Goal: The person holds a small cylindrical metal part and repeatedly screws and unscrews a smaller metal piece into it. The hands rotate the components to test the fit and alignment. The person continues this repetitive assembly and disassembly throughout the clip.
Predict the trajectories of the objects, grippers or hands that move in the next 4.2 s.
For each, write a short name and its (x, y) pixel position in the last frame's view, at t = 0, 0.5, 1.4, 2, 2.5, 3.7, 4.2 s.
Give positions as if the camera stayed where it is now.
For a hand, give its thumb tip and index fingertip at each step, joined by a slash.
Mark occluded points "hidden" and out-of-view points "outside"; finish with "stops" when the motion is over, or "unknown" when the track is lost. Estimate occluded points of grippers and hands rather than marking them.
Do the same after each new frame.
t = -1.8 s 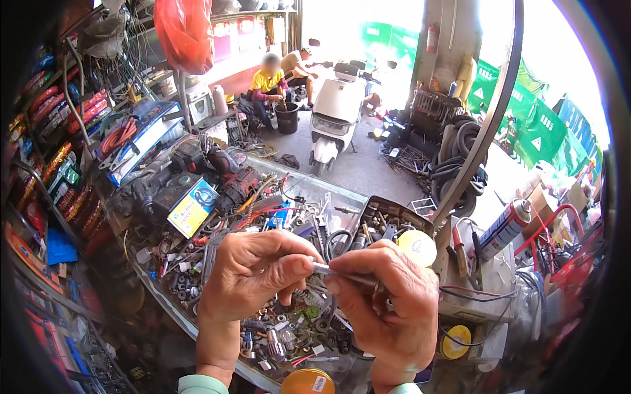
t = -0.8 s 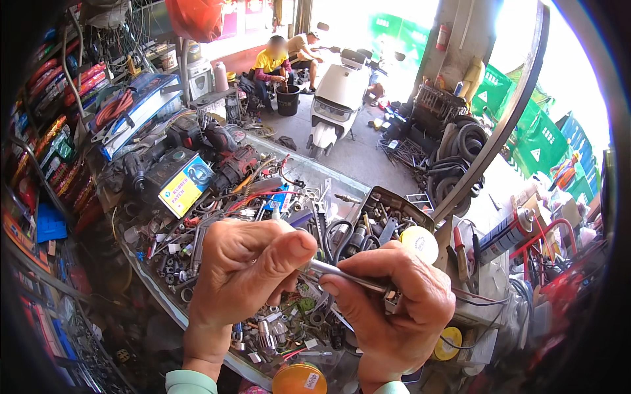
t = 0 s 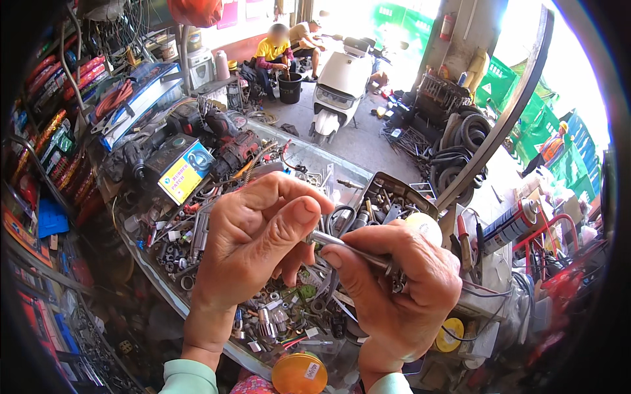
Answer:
long silver bolt: (353, 251) (346, 242) (355, 240) (364, 244) (363, 250) (363, 244) (357, 239)
small silver hex nut: hidden (303, 218) (313, 223) (324, 223) hidden (318, 225) (311, 221)
left hand: (312, 200)/(324, 210) (313, 220)/(306, 188) (314, 235)/(324, 207) (330, 222)/(328, 196) (317, 215)/(324, 199) (324, 213)/(327, 197) (133, 135)/(146, 129)
right hand: (337, 248)/(356, 244) (332, 243)/(355, 242) (344, 242)/(359, 245) (360, 242)/(370, 240) (342, 248)/(365, 245) (344, 241)/(364, 240) (336, 235)/(359, 240)

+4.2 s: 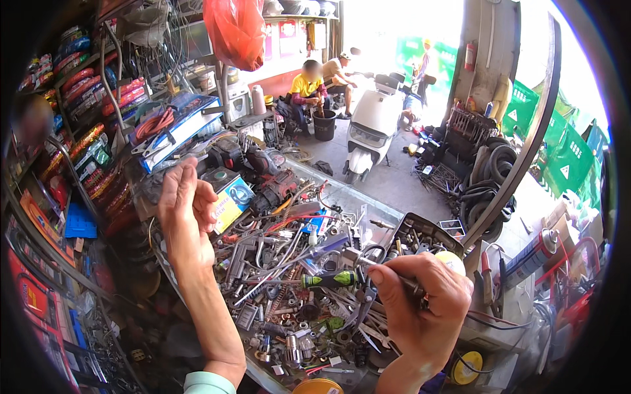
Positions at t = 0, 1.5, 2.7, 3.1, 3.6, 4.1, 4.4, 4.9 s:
long silver bolt: (388, 273) (386, 282) (395, 279) (394, 284) (397, 279) (400, 274) (397, 278) (403, 275)
small silver hex nut: (351, 256) (346, 269) (358, 267) (352, 270) (362, 264) (364, 262) stops
left hand: (190, 167)/(200, 162) (354, 246)/(361, 239) (363, 255)/(371, 241) (359, 255)/(376, 243) (367, 272)/(372, 237) (370, 254)/(369, 262) (368, 250)/(375, 243) (375, 273)/(374, 226)
right hand: (371, 268)/(390, 274) (371, 282)/(392, 280) (384, 277)/(401, 277) (384, 279)/(400, 280) (393, 276)/(410, 279) (393, 271)/(406, 274) (391, 273)/(403, 274) (395, 271)/(409, 273)

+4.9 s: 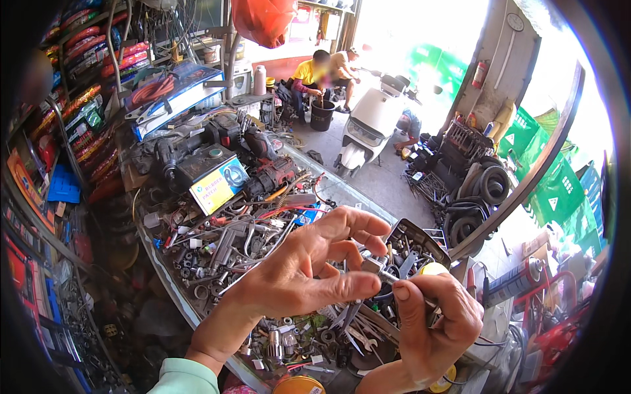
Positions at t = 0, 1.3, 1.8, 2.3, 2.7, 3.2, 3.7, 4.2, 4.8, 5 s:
small silver hex nut: (372, 267) (372, 274) (373, 277) (373, 273) (377, 269) (376, 268) (376, 269) (373, 270) (377, 282) (378, 280)
left hand: (380, 283)/(382, 233) (375, 261)/(370, 264) (380, 278)/(376, 259) (378, 290)/(377, 245) (381, 282)/(379, 260) (374, 267)/(381, 238) (378, 283)/(384, 231) (380, 285)/(388, 257) (384, 265)/(392, 269) (385, 252)/(391, 255)

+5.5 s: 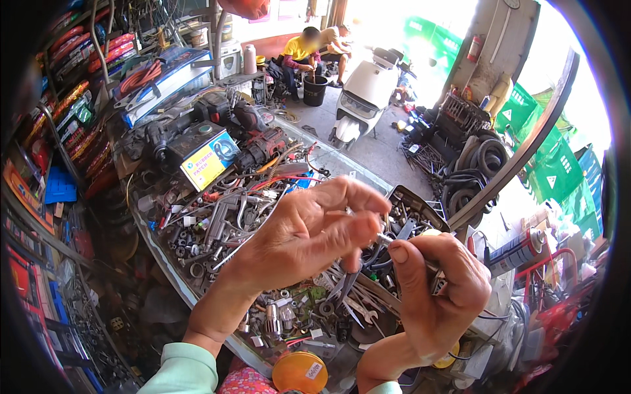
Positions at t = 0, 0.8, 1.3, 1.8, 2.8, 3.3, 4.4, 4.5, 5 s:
long silver bolt: (406, 251) (395, 254) (392, 251) (392, 249) (397, 254) (399, 251) (386, 223) (383, 222) (384, 217)
small silver hex nut: (373, 232) (353, 234) (352, 233) (349, 232) (359, 235) (355, 229) hidden hidden (344, 203)
left hand: (376, 216)/(385, 212) (365, 214)/(372, 227) (364, 204)/(370, 218) (361, 202)/(367, 223) (364, 224)/(372, 213) (368, 241)/(369, 229) (349, 190)/(360, 208) (349, 191)/(360, 210) (357, 201)/(364, 199)
right hand: (397, 248)/(411, 251) (386, 249)/(401, 253) (384, 247)/(400, 250) (383, 244)/(398, 248) (388, 246)/(406, 251) (389, 248)/(408, 249) (383, 211)/(388, 220) (381, 210)/(389, 218) (412, 189)/(392, 207)

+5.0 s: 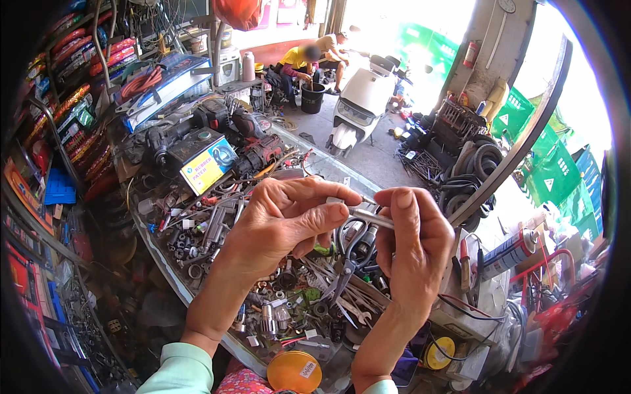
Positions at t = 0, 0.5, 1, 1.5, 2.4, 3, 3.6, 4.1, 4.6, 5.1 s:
long silver bolt: (373, 218) (360, 216) (428, 185) (398, 197) (367, 297) (345, 313) (322, 312) (316, 319) (295, 292) (310, 303)
small silver hex nut: (335, 205) (327, 201) (411, 166) (368, 184) hidden hidden hidden hidden hidden hidden
smartphone: (404, 368) (404, 368) (404, 368) (404, 368) (404, 368) (404, 368) (404, 368) (404, 368) (414, 349) (416, 391)
left hand: (347, 203)/(354, 202) (328, 186)/(334, 196) (345, 199)/(349, 190) (342, 201)/(340, 180) (345, 292)/(357, 273) (333, 312)/(351, 292) (313, 311)/(315, 305) (304, 313)/(310, 304) (285, 282)/(286, 274) (319, 329)/(330, 292)
right hand: (399, 191)/(381, 209) (354, 218)/(362, 216) (433, 186)/(428, 200) (405, 192)/(403, 202) (392, 276)/(359, 297) (354, 309)/(337, 325) (326, 314)/(315, 326) (335, 328)/(338, 331) (374, 368)/(422, 355) outside/(439, 390)

